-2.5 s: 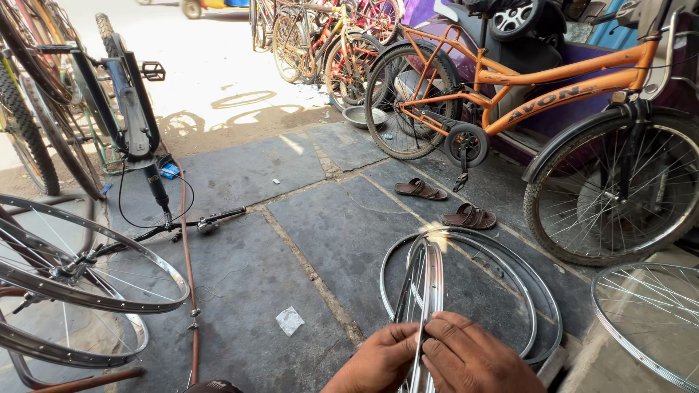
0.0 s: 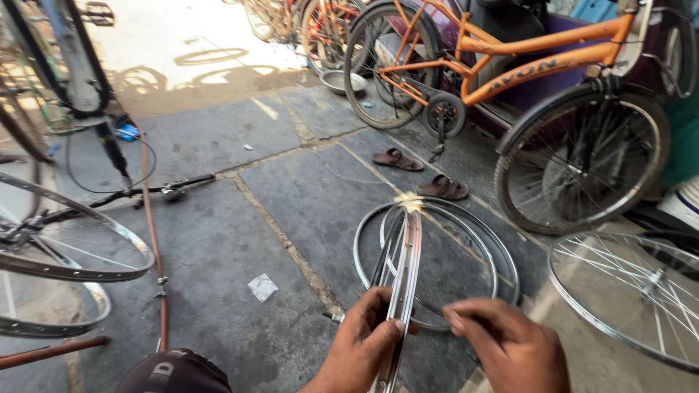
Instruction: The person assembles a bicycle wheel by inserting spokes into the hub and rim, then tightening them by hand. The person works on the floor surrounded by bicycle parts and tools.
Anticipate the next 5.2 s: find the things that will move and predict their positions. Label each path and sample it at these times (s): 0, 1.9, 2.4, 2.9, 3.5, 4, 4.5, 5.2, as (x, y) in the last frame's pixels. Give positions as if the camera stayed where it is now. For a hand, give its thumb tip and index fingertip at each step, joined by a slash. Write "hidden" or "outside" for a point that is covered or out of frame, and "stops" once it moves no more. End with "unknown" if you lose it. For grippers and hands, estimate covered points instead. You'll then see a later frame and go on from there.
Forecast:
partly laced chrome bicycle wheel: (395, 300) hidden hidden hidden (380, 341) (378, 323) (380, 300) (365, 339)

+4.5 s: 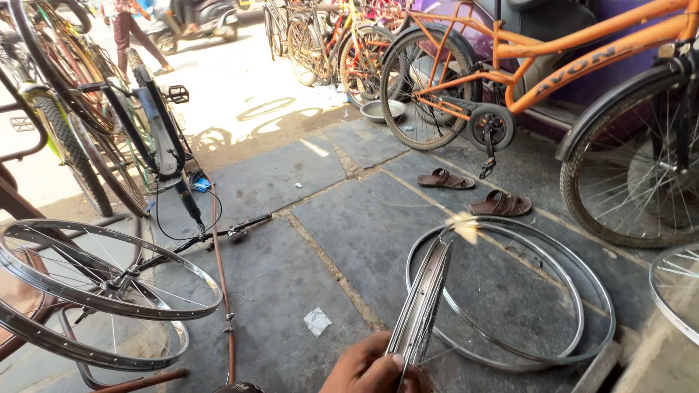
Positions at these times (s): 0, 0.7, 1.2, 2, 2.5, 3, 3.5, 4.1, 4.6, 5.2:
partly laced chrome bicycle wheel: (421, 317) (400, 358) (397, 356) (405, 355) (410, 351) (415, 347) (391, 360) (378, 355) (384, 345) (406, 328)
left hand: (389, 362)/(400, 338) (386, 362)/(402, 349) (381, 350)/(399, 353) (386, 386)/(393, 378) unknown
right hand: (409, 339)/(416, 329) (420, 331)/(417, 341) (413, 334)/(422, 335) (402, 310)/(400, 312) outside outside outside (384, 348)/(392, 333) (397, 358)/(399, 339) (420, 381)/(429, 358)

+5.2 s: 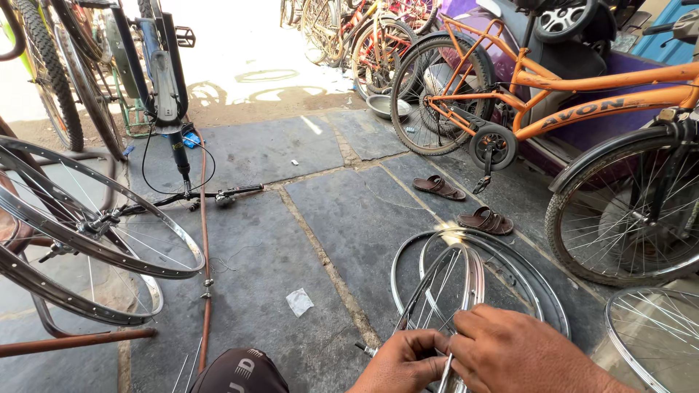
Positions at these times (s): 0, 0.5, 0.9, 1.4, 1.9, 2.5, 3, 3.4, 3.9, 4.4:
partly laced chrome bicycle wheel: (442, 322) (448, 318) (450, 314) (452, 315) (435, 322) (390, 333) (409, 322) (414, 343) (406, 339) (396, 337)
left hand: (450, 362)/(452, 361) (444, 353)/(447, 348) (447, 353)/(450, 348) (446, 348)/(459, 344) (414, 330)/(430, 326) (412, 255)/(413, 260) (375, 327)/(377, 312) (415, 369)/(416, 336) (408, 382)/(421, 328) (409, 382)/(419, 328)
right hand: (458, 370)/(464, 351) (456, 368)/(462, 351) (451, 369)/(464, 352) (452, 362)/(455, 345) (440, 359)/(442, 337) outside outside outside (434, 325)/(438, 317) (417, 331)/(424, 319)

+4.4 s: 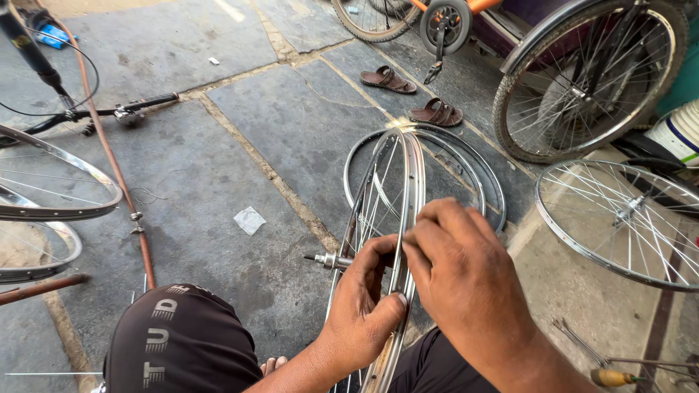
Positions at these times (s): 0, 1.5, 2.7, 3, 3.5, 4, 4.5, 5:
partly laced chrome bicycle wheel: (382, 257) (410, 246) (386, 265) (385, 255) (385, 246) (377, 252) (388, 258) (406, 260)
left hand: (399, 300)/(404, 242) (423, 263)/(422, 256) (385, 244)/(394, 236) (379, 242)/(387, 235) (395, 247)/(397, 235) (386, 297)/(373, 260) (386, 268)/(389, 260) (398, 271)/(400, 265)
right hand: (406, 249)/(413, 234) (432, 279)/(443, 264) (429, 240)/(431, 226) (400, 244)/(400, 248) (391, 238)/(388, 221) (369, 230)/(374, 219) (384, 296)/(390, 268) (390, 225)/(387, 227)

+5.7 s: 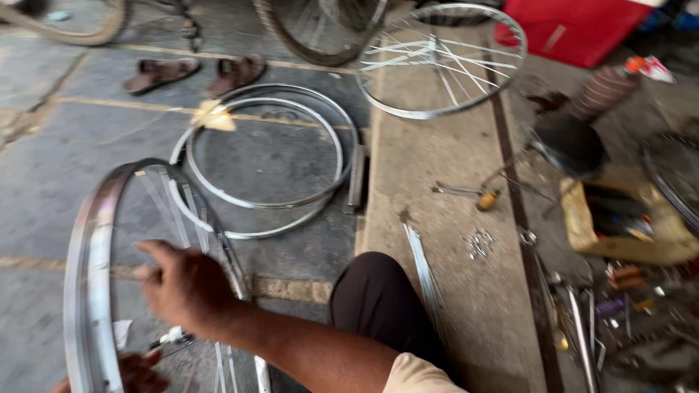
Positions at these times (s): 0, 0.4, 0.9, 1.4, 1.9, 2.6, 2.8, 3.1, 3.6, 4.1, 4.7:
partly laced chrome bicycle wheel: hidden hidden hidden (110, 382) outside outside outside outside (88, 392) (96, 384) (101, 375)
right hand: (134, 280)/(136, 251) (385, 245)/(379, 231) (468, 253)/(469, 244) (432, 227)/(434, 219) (237, 303)/(234, 291) outside outside outside outside/(96, 376) outside/(108, 365) outside/(108, 363)

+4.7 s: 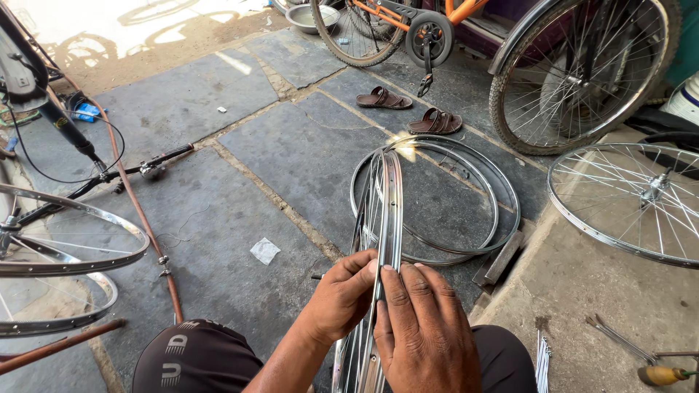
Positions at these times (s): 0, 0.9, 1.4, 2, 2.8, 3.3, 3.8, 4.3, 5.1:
partly laced chrome bicycle wheel: (371, 273) (358, 268) (344, 267) (338, 262) (342, 266) (338, 268) (350, 277) stops
left hand: (377, 265)/(390, 260) (321, 162)/(327, 179) (372, 209)/(372, 208) (301, 302)/(298, 268) (353, 304)/(362, 257) (351, 305)/(362, 254) (369, 286)/(372, 276) (365, 281)/(371, 274) (362, 272)/(377, 263)
right hand: (378, 308)/(390, 270) (323, 334)/(342, 284) (590, 388)/(600, 382) outside (358, 251)/(364, 240) (353, 269)/(360, 251) (370, 298)/(371, 273) (363, 303)/(368, 274) (362, 294)/(366, 270)

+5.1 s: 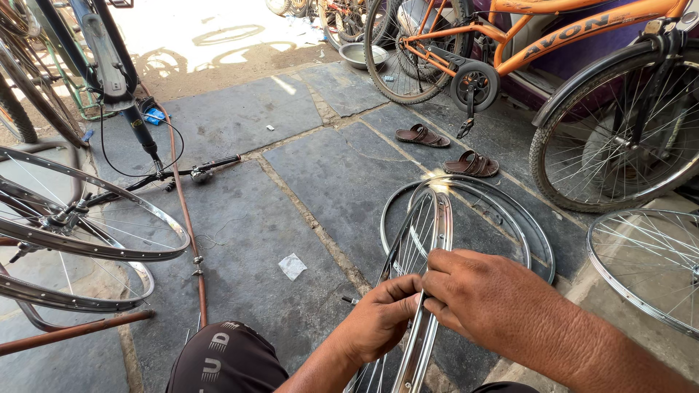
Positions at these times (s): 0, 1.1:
partly laced chrome bicycle wheel: (410, 295) (421, 286)
right hand: (428, 316)/(430, 294) (426, 297)/(428, 278)

